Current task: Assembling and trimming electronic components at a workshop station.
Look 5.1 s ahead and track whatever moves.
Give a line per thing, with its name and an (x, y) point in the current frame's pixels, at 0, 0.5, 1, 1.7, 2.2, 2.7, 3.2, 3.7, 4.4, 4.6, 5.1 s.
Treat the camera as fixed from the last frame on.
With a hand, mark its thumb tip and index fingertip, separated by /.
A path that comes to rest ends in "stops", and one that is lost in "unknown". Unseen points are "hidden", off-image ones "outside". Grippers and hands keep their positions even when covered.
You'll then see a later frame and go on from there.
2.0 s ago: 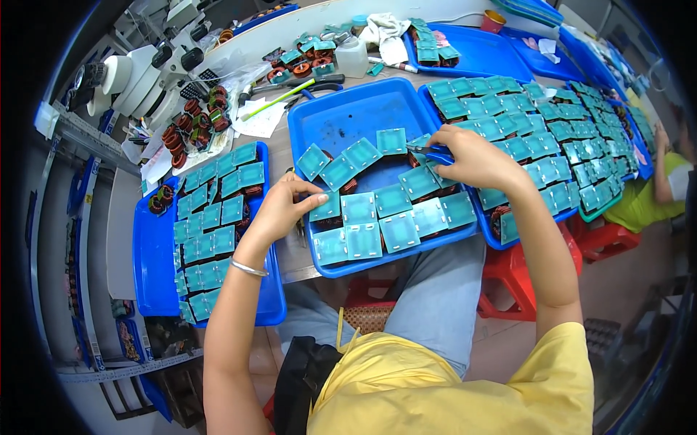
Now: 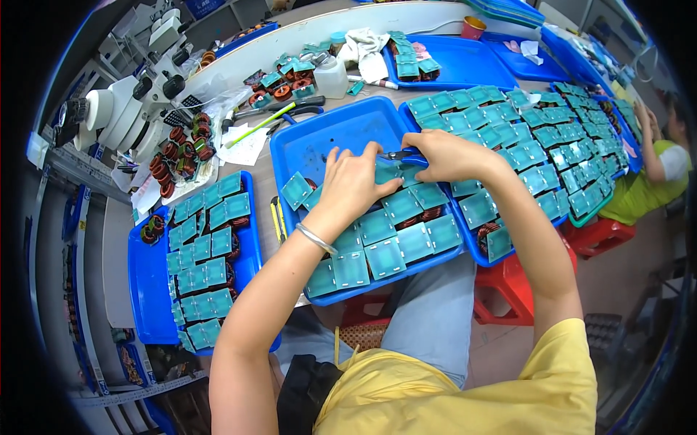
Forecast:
blue-handled cutting pliers: (407, 156) (405, 153) (347, 157) (339, 171) (324, 196) (326, 194) (328, 184) (377, 170) (375, 183) (380, 177) (354, 354)
copper coil on teal board: (221, 241) (221, 241) (221, 241) (221, 241) (221, 241) (221, 241) (221, 241) (221, 241) (221, 241) (221, 241) (234, 280)
copper coil on teal board: (296, 190) (296, 190) (297, 188) (298, 185) (298, 189) (295, 184) (297, 204) (294, 209) (290, 217) stops
copper coil on teal board: (313, 199) (319, 201) (325, 203) (323, 209) (323, 209) (323, 209) (328, 201) (334, 209) (325, 213) stops
copper coil on teal board: hidden hidden (344, 180) (355, 200) hidden hidden hidden (355, 202) stops
copper coil on teal board: (387, 171) (387, 179) hidden hidden (408, 167) (400, 173) (393, 179) (386, 185) (383, 185) stops
left hand: (400, 186)/(376, 164) (385, 185)/(364, 172) (327, 213)/(316, 184) (304, 200)/(291, 180) (304, 203)/(298, 177) (298, 198)/(286, 178) (313, 219)/(298, 196) (337, 210)/(321, 195) (292, 212)/(278, 189) (240, 267)/(217, 250) (241, 273)/(220, 261)
right hand: (422, 181)/(407, 152) (416, 177)/(407, 149) (354, 193)/(355, 153) (356, 203)/(341, 172) (345, 213)/(328, 186) (348, 211)/(328, 180) (344, 205)/(327, 177) (394, 180)/(374, 165) (377, 204)/(368, 177) (380, 203)/(377, 173) (344, 365)/(340, 346)

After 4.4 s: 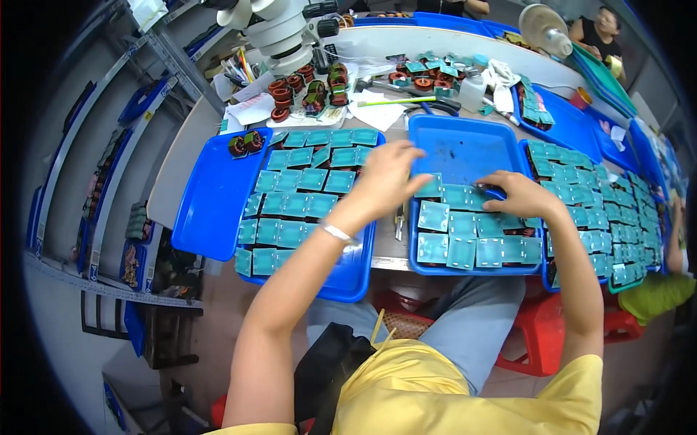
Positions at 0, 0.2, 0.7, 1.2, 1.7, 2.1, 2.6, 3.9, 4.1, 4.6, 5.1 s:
blue-handled cutting pliers: (490, 190) (503, 187) (434, 326) (473, 285) (482, 306) (525, 301) (486, 326) hidden hidden hidden hidden
yellow utility knife: (400, 220) (400, 220) (400, 220) (400, 220) (400, 220) (400, 220) (400, 220) (400, 220) (400, 220) (379, 211) (388, 239)
copper coil on teal board: (321, 206) (321, 206) (350, 234) (394, 277) (432, 326) (430, 322) (438, 351) (387, 343) (355, 336) (247, 280) (281, 299)
left hand: (422, 183)/(414, 160) (345, 212)/(328, 188) (335, 219)/(323, 199) (401, 289)/(379, 225) (451, 357)/(416, 262) (450, 350)/(450, 301) (457, 375)/(446, 332) (408, 369)/(403, 323) (383, 356)/(373, 313) (277, 299)/(263, 267) (304, 302)/(300, 283)
right hand: (487, 208)/(484, 184) (497, 206)/(500, 183) (421, 333)/(425, 314) (443, 301)/(446, 279) (453, 338)/(440, 298) (474, 317)/(485, 286) (454, 329)/(456, 322) (414, 186)/(403, 179) (404, 193)/(397, 189) (423, 178)/(406, 175) (456, 230)/(428, 200)

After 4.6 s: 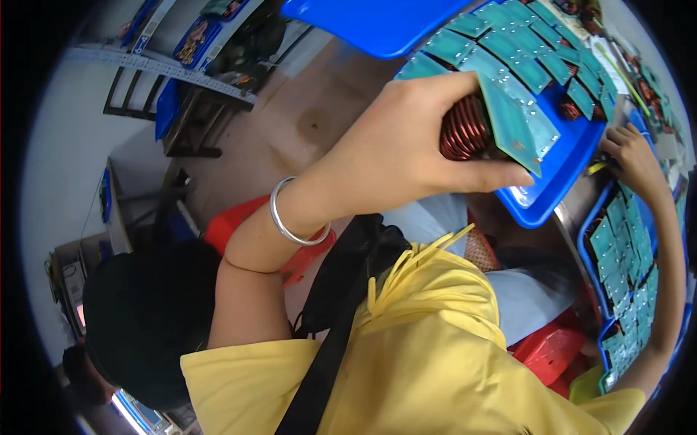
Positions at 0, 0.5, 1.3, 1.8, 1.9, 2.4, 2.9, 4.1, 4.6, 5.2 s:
blue-handled cutting pliers: hidden hidden (534, 363) (537, 367) (537, 367) (534, 370) (534, 368) (539, 364) (550, 361) (541, 366)
yellow utility knife: (597, 167) (632, 229) (528, 341) (527, 351) (526, 351) (524, 353) (523, 350) (526, 347) (542, 349) (528, 351)
copper coil on teal board: (495, 125) (493, 176) (529, 321) (523, 331) (523, 333) (523, 332) (523, 332) (522, 329) (527, 327) (520, 333)
left hand: (508, 186)/(502, 119) (516, 207)/(504, 169) (523, 355)/(541, 305) (508, 364)/(541, 319) (508, 366)/(541, 321) (508, 369)/(540, 320) (507, 366)/(542, 318) (507, 364)/(544, 314) (513, 365)/(544, 312) (504, 367)/(542, 317)
right hand: (615, 167)/(609, 151) (624, 250)/(635, 209) (517, 351)/(539, 330) (515, 364)/(538, 334) (515, 364)/(536, 333) (516, 366)/(534, 334) (515, 364)/(534, 330) (520, 364)/(532, 328) (530, 360)/(550, 325) (521, 367)/(534, 332)

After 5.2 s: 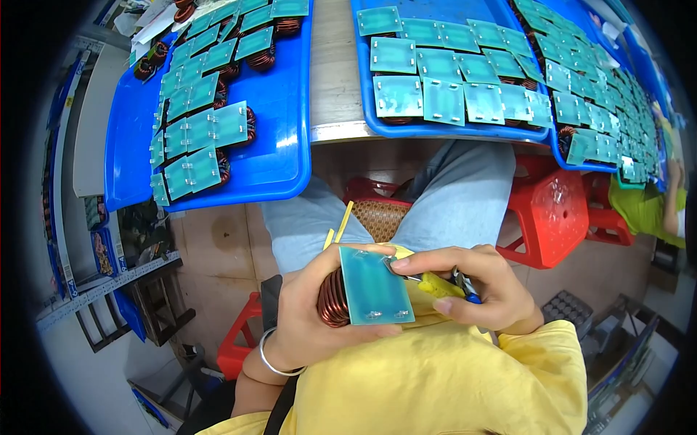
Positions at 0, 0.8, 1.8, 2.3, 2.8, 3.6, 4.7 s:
blue-handled cutting pliers: (466, 287) (463, 290) (467, 293) (466, 292) (463, 292) (464, 288) (473, 270)
yellow utility knife: (435, 284) (430, 285) (435, 287) (435, 288) (431, 285) (431, 282) (441, 265)
copper coil on teal board: (371, 287) (374, 288) (373, 289) (371, 288) (370, 286) (372, 285) (349, 282)
left hand: (400, 329)/(381, 249) (408, 343)/(379, 253) (405, 331)/(382, 250) (405, 330)/(383, 251) (405, 327)/(380, 249) (407, 332)/(379, 250) (382, 327)/(361, 248)
right hand: (441, 306)/(401, 267) (438, 304)/(398, 266) (441, 306)/(403, 270) (440, 307)/(403, 270) (437, 306)/(402, 265) (437, 304)/(403, 259) (438, 295)/(409, 242)

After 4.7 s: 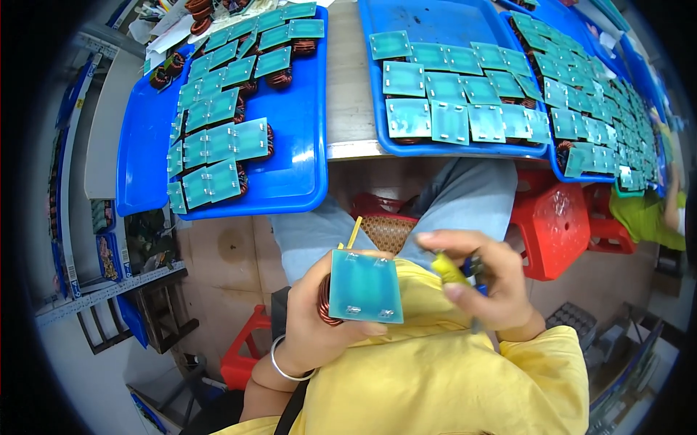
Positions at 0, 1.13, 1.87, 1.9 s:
copper coil on teal board: (364, 287) (259, 185) (168, 99) (171, 93)
left hand: (394, 327)/(374, 256) (284, 214)/(264, 146) (180, 83)/(166, 81) (177, 78)/(161, 74)
right hand: (445, 299)/(418, 250) (337, 32)/(342, 22) (345, 48)/(348, 44) (344, 47)/(349, 44)

